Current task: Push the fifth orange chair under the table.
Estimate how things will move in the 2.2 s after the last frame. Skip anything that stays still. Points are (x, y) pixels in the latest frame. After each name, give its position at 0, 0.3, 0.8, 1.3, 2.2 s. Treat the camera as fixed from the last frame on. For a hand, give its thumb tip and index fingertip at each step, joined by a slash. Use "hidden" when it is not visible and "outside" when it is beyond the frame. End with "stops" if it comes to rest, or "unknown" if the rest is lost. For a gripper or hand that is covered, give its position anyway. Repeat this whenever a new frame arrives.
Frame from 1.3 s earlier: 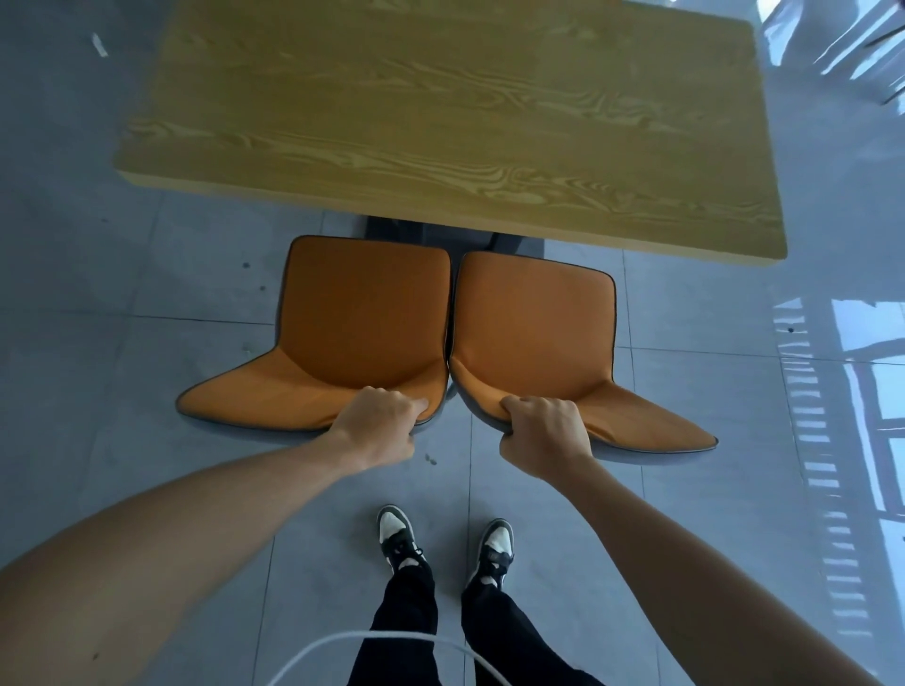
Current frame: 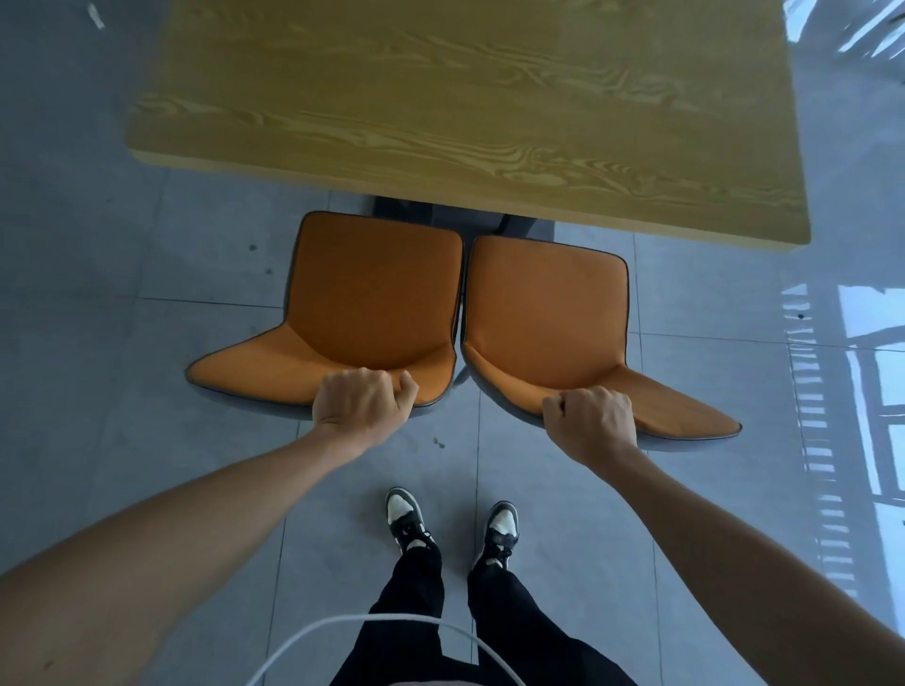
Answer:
orange chair: (363, 314) (364, 315) (374, 326) (376, 329) (383, 333)
orange chair: (557, 335) (558, 336) (566, 340) (570, 343) (587, 347)
left hand: (404, 370)/(372, 412) (411, 371)/(379, 409) (433, 388)/(397, 426) (432, 384)/(396, 423) (436, 384)/(420, 421)
right hand: (562, 401)/(581, 433) (575, 409)/(597, 436) (571, 404)/(589, 436) (574, 407)/(591, 438) (566, 400)/(565, 425)

